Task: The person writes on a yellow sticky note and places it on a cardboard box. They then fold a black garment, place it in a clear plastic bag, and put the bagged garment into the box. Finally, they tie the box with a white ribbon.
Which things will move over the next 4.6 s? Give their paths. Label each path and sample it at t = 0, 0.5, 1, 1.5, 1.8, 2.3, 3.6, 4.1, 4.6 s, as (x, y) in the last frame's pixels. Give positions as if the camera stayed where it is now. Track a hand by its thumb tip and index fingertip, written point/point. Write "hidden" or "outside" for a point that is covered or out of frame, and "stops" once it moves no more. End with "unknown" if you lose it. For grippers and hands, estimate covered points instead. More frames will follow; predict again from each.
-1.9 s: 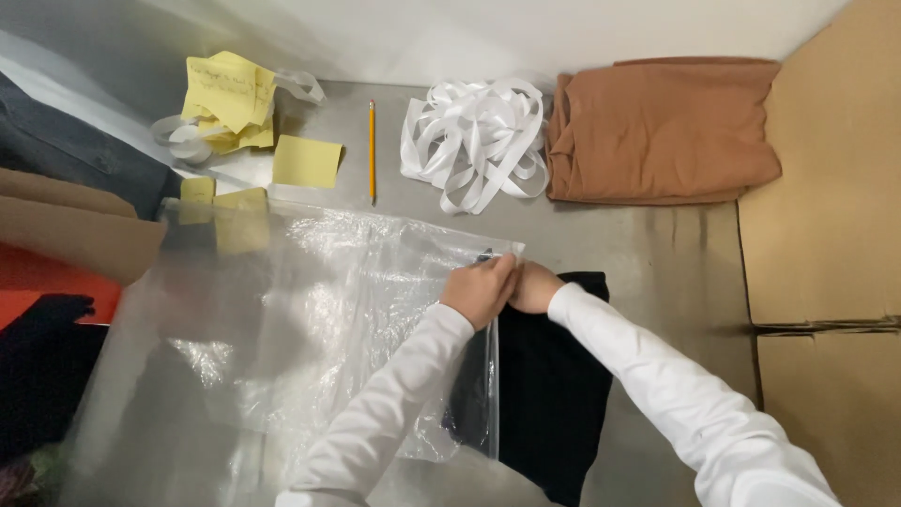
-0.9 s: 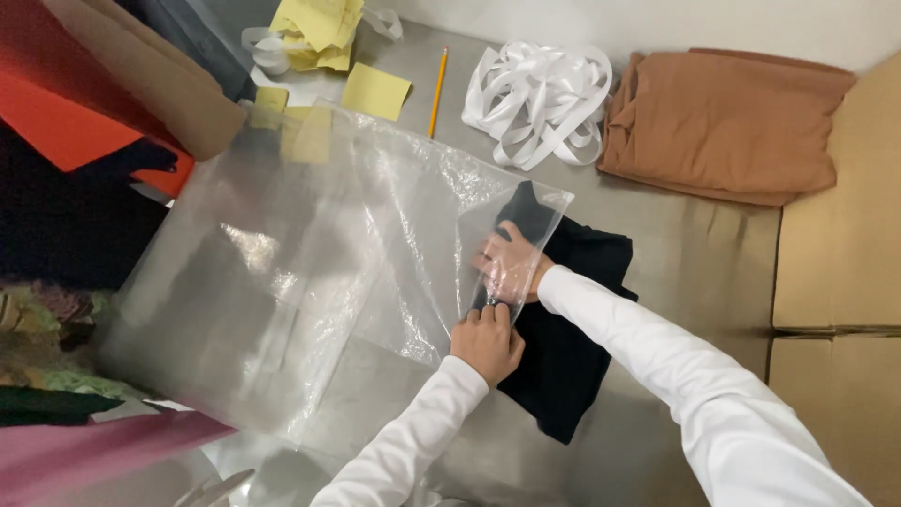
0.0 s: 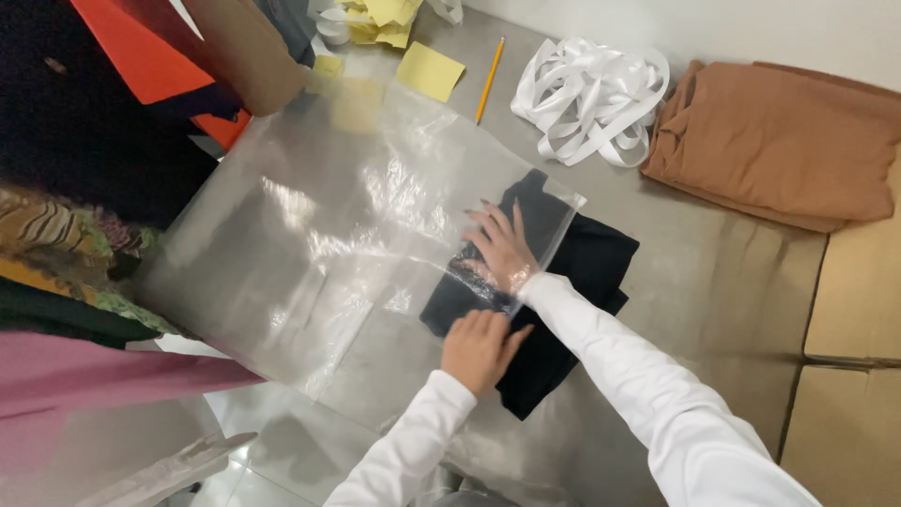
folded black garment: (535, 293) (528, 290) (507, 283) (502, 284) (508, 280) (500, 274) (462, 253) (446, 251) (419, 231)
clear plastic zip bag: (415, 218) (409, 220) (384, 252) (383, 251) (387, 245) (386, 235) (411, 248) (411, 249) (402, 239)
left hand: (523, 334)/(502, 334) (460, 336)/(459, 369) (482, 372)/(469, 406) (526, 255)/(510, 225) (518, 227)/(513, 212) (518, 214)/(523, 185) (466, 288)/(444, 296) (419, 352)/(425, 379) (408, 351)/(422, 369)
right hand: (461, 262)/(465, 236) (442, 237)/(464, 247) (418, 244)/(435, 237) (583, 277)/(636, 285) (550, 233)/(560, 256) (524, 234)/(546, 241) (498, 260)/(501, 243) (474, 270)/(469, 273) (442, 237)/(435, 240)

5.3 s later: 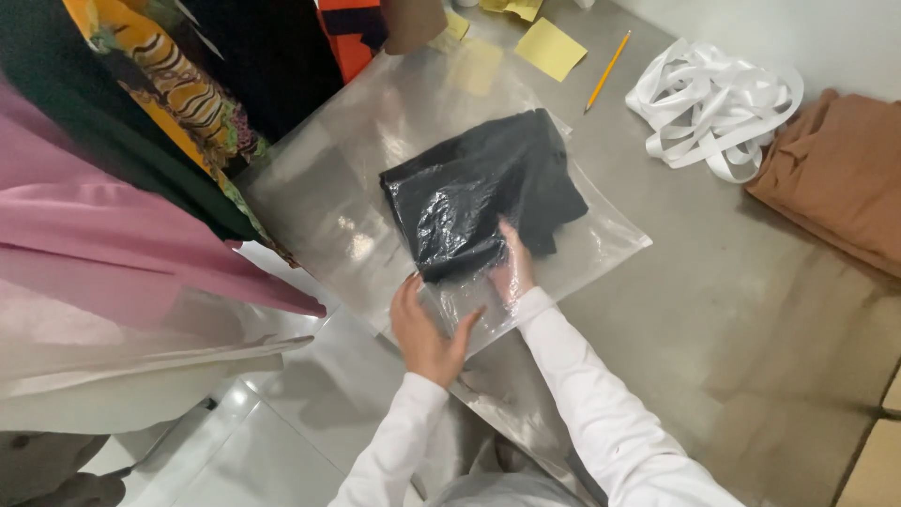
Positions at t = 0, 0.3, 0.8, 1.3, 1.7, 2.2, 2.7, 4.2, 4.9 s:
folded black garment: (483, 192) (484, 194) (467, 181) (457, 150) (457, 138) (435, 121) stops
clear plastic zip bag: (486, 204) (489, 210) (490, 196) (483, 194) (486, 197) (479, 187) (475, 193) (472, 172) (473, 164)
left hand: (477, 314)/(421, 279) (596, 296)/(606, 234) (635, 264)/(638, 241) (424, 259)/(402, 273) (435, 287)/(434, 291) (416, 275)/(416, 284) (569, 201)/(564, 196) (661, 201)/(658, 202) (661, 193)/(659, 197)
right hand: (502, 221)/(495, 218) (526, 202)/(518, 200) (508, 172)/(500, 169) (466, 186)/(489, 206) (452, 167)/(453, 182) (471, 173)/(455, 176) (636, 257)/(636, 253) (654, 196)/(657, 198) (653, 193)/(652, 196)

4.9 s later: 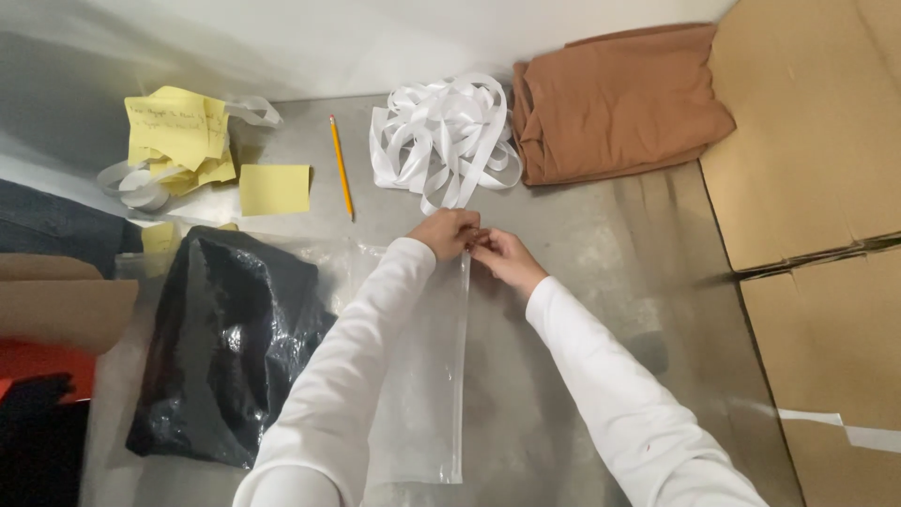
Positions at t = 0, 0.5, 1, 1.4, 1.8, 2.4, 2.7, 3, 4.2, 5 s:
folded black garment: (228, 345) (228, 345) (228, 345) (252, 331) (270, 328) (255, 329) (227, 300) (254, 314) (265, 335) (265, 335)
clear plastic zip bag: (298, 352) (310, 343) (315, 330) (342, 329) (356, 319) (292, 315) (253, 292) (266, 311) (266, 324) (266, 324)
left hand: (475, 230)/(476, 233) (468, 201)/(466, 206) (451, 196)/(435, 180) (323, 436)/(342, 447) (328, 434)/(347, 434) (98, 477)/(131, 473) outside/(35, 396) (112, 421)/(129, 431) (485, 270)/(467, 246) outside/(869, 139)
right hand: (468, 248)/(469, 248) (461, 333)/(470, 331) (499, 416)/(512, 419) (389, 230)/(375, 224) (340, 212)/(356, 217) (284, 194)/(303, 202) (315, 174)/(334, 184) (402, 350)/(415, 356) (760, 271)/(749, 243) outside

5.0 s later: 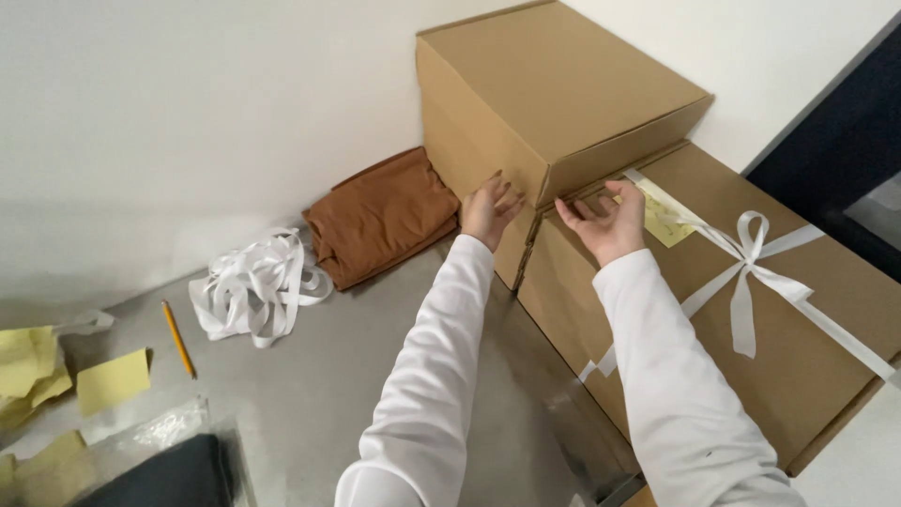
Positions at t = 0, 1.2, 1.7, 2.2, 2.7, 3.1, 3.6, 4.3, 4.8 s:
flat cardboard mailer box: (560, 87) (405, 212) (407, 408) (422, 421) (430, 424) (436, 445) (449, 494) (398, 330) (399, 330)
left hand: (502, 175)/(492, 179) (160, 357)/(199, 308) outside outside outside outside outside/(234, 486) (273, 354)/(268, 324) (287, 350)/(264, 330)
right hand: (605, 173)/(604, 198) (560, 268)/(550, 260) (532, 377)/(519, 366) (540, 436)/(568, 315) (578, 407)/(555, 330) (583, 404)/(568, 374) (687, 301)/(565, 287) (459, 259)/(455, 215) (459, 256)/(463, 221)

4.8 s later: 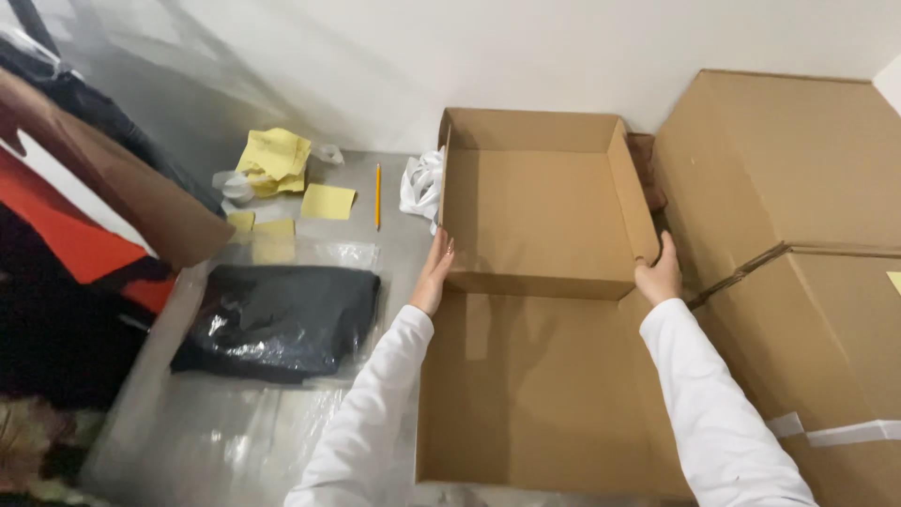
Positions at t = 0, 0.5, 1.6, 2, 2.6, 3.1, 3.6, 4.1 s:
folded black garment: (279, 321) (279, 321) (285, 317) (318, 302) (537, 371) stops
clear plastic zip bag: (282, 318) (282, 318) (293, 319) (329, 304) (542, 370) stops
left hand: (450, 253)/(438, 227) (287, 381)/(279, 357) (214, 294)/(223, 307) (238, 288)/(251, 304) (448, 352)/(453, 343) (455, 349)/(453, 350) (448, 218)/(425, 215) (416, 260)/(416, 253)
right hand: (638, 258)/(661, 228) (430, 340)/(431, 312) (385, 296)/(391, 303) (440, 280)/(444, 274) (624, 339)/(623, 333) (634, 330)/(641, 327) (656, 223)/(690, 218) (659, 272)/(664, 274)

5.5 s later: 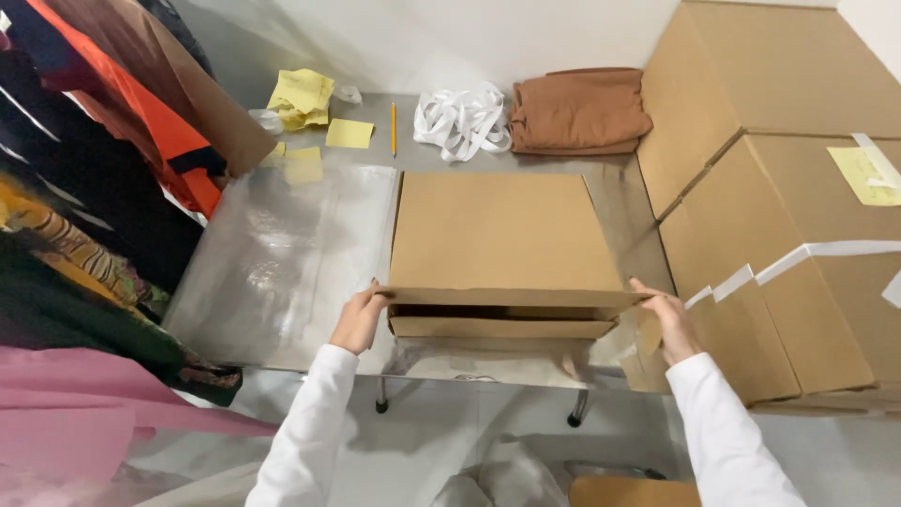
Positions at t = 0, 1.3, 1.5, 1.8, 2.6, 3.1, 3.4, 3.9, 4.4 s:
flat cardboard mailer box: (501, 253) (520, 135) (521, 130) (518, 144) (507, 229) (512, 246) (505, 245) stops
left hand: (392, 297)/(396, 287) (388, 118)/(388, 85) (355, 98)/(381, 80) (356, 110)/(382, 96) (371, 225)/(377, 235) (412, 273)/(406, 276) (393, 224)/(393, 217) (398, 169)/(413, 180) (422, 156)/(435, 161)
right hand: (643, 301)/(627, 285) (666, 116)/(656, 82) (684, 103)/(656, 79) (697, 111)/(648, 100) (640, 212)/(623, 232) (608, 279)/(611, 275) (601, 226)/(600, 223) (466, 159)/(467, 157) (461, 116)/(464, 119)

